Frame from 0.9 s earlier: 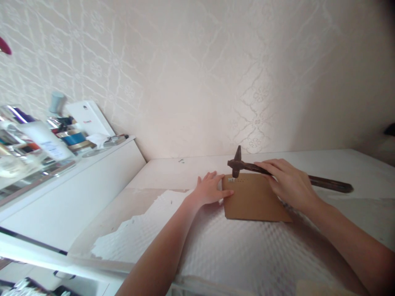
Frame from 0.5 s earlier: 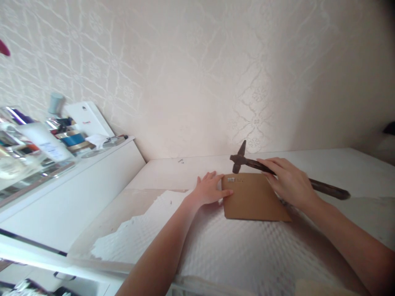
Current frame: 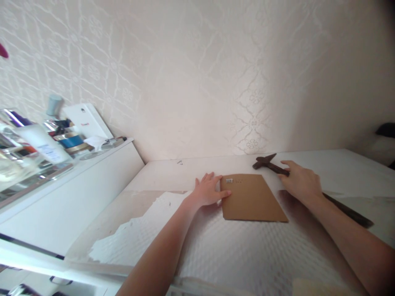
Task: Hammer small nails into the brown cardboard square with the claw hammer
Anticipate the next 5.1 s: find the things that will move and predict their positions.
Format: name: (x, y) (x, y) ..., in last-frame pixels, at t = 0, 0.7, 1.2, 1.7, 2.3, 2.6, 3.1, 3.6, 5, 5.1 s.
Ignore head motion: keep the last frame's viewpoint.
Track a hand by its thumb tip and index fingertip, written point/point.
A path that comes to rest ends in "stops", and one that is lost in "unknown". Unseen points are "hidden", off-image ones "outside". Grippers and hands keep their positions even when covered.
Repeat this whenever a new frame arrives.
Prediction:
small metal nail: (178, 163) (178, 163) (179, 160) (179, 158) (237, 173) (234, 177) stops
right hand: (281, 173)/(281, 163) (249, 182)/(243, 177) stops

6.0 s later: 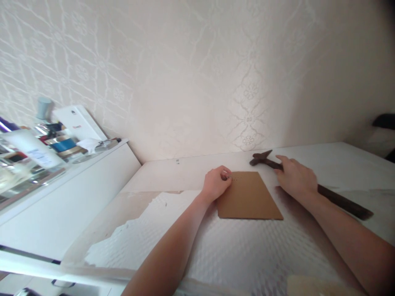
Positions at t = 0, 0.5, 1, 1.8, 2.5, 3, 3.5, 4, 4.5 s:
claw hammer with dark handle: (301, 180) (277, 171) stops
right hand: (277, 166)/(275, 157) (258, 168)/(248, 160) (259, 170)/(247, 163) (260, 169)/(250, 163) (262, 170)/(249, 163) (262, 170)/(249, 164) (261, 170)/(249, 163) (261, 170)/(248, 164) (261, 169)/(250, 161)

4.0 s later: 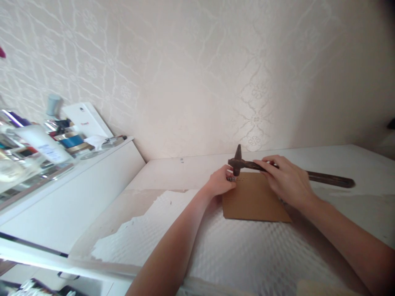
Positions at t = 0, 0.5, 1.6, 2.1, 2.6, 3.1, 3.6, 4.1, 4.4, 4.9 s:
claw hammer with dark handle: (286, 171) (287, 171) (319, 186) stops
small metal nail: (182, 159) (182, 159) (182, 159) (182, 159) (182, 158) (182, 158) (184, 159) (228, 154) (243, 169) (240, 176)
left hand: (233, 187)/(236, 173) (232, 186)/(236, 174) (225, 169)/(228, 167) (196, 158)/(198, 156) (179, 159)/(178, 157) (180, 161)/(179, 160) (181, 161)/(181, 159) (222, 158)/(223, 157) (236, 172)/(239, 171) (234, 176)/(237, 176)
right hand: (268, 171)/(255, 164) (268, 169)/(257, 162) (250, 180)/(246, 170) (248, 182)/(245, 173) stops

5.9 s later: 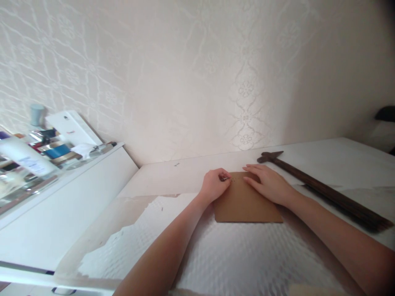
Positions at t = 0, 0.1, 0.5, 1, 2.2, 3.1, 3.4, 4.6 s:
claw hammer with dark handle: (313, 183) (313, 183) (314, 180) (288, 168) (276, 168) (281, 166) (280, 166) (276, 168)
left hand: (228, 181)/(230, 180) (228, 181)/(230, 180) (227, 182)/(231, 179) (224, 184)/(229, 175) stops
right hand: (247, 176)/(243, 169) (256, 171)/(252, 164) (287, 168)/(286, 161) (269, 162)/(263, 151) (260, 168)/(248, 164) (262, 165)/(252, 159) (261, 165)/(252, 160) (259, 167)/(249, 163)

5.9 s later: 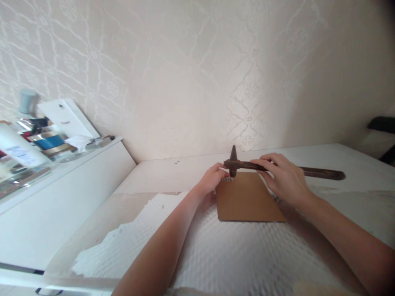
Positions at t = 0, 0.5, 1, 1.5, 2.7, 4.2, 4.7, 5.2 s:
claw hammer with dark handle: (281, 169) (280, 169) (283, 167) (282, 168) (284, 168) (306, 185) stops
left hand: (227, 175)/(229, 173) (225, 174)/(228, 173) (224, 173)/(229, 173) (226, 174)/(230, 173) (226, 174)/(230, 173) (217, 169)/(222, 169) (183, 158)/(182, 155) (178, 161)/(176, 160)
right hand: (263, 169)/(252, 163) (262, 169)/(251, 164) (263, 168)/(254, 164) (262, 168)/(254, 164) (263, 168)/(255, 164) (251, 177)/(250, 163) (241, 184)/(239, 173) (242, 185)/(240, 173)

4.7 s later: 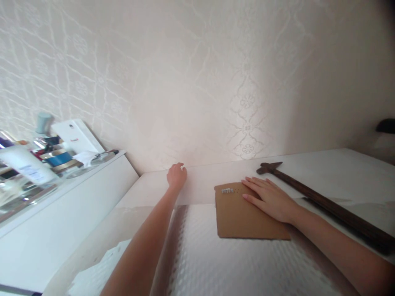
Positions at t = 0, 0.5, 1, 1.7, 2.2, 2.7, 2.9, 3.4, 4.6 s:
claw hammer with dark handle: (315, 197) (315, 197) (315, 197) (315, 197) (315, 197) (315, 197) (315, 197) (314, 192) (289, 182)
small metal nail: (179, 173) (181, 172) (194, 161) (241, 184) (237, 189) stops
left hand: (184, 168)/(184, 165) (180, 172)/(178, 171) (192, 163)/(192, 164) (236, 183)/(240, 183) (234, 188)/(238, 187) (234, 189)/(238, 188) (234, 190)/(238, 189) (233, 191)/(236, 184) (233, 191)/(234, 182)
right hand: (244, 195)/(242, 183) (244, 196)/(242, 183) (243, 195)/(242, 183) (243, 194)/(241, 182) (244, 194)/(242, 182) (244, 194)/(242, 183) (254, 185)/(250, 176) (288, 178)/(286, 171) (267, 180)/(254, 171)

